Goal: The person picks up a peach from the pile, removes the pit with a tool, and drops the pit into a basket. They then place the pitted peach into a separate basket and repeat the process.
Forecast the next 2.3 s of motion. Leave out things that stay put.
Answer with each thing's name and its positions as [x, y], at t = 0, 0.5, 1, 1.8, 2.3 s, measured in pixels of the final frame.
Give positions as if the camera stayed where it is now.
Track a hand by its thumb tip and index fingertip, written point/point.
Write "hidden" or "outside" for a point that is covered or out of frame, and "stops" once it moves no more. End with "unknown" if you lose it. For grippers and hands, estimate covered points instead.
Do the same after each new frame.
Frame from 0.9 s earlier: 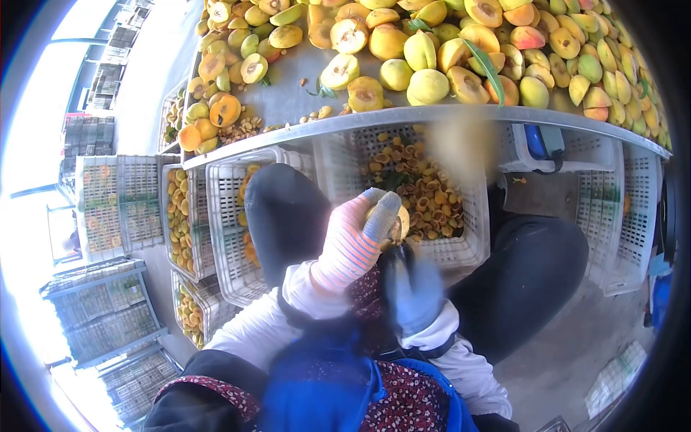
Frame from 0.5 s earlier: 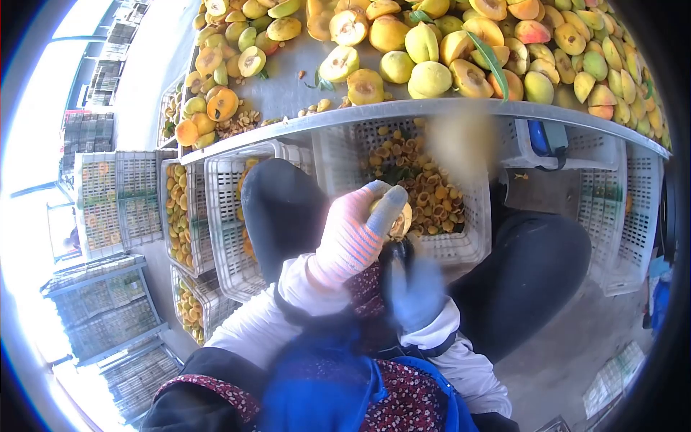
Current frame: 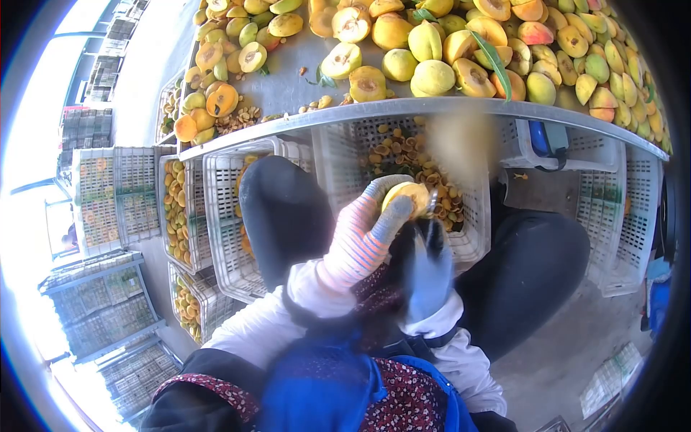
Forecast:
yellow peach half: [406, 201] [380, 212] [387, 218] [388, 216] [393, 229]
black-handled pitting tool: [431, 225] [409, 234] [399, 246] [399, 247] [391, 256]
left hand: [406, 197]/[411, 194] [376, 189]/[389, 188] [385, 193]/[397, 205] [405, 206]/[405, 202] [405, 210]/[407, 225]
right hand: [403, 239]/[413, 223] [391, 243]/[404, 234] [386, 256]/[399, 238] [397, 248]/[380, 270] [390, 272]/[376, 259]

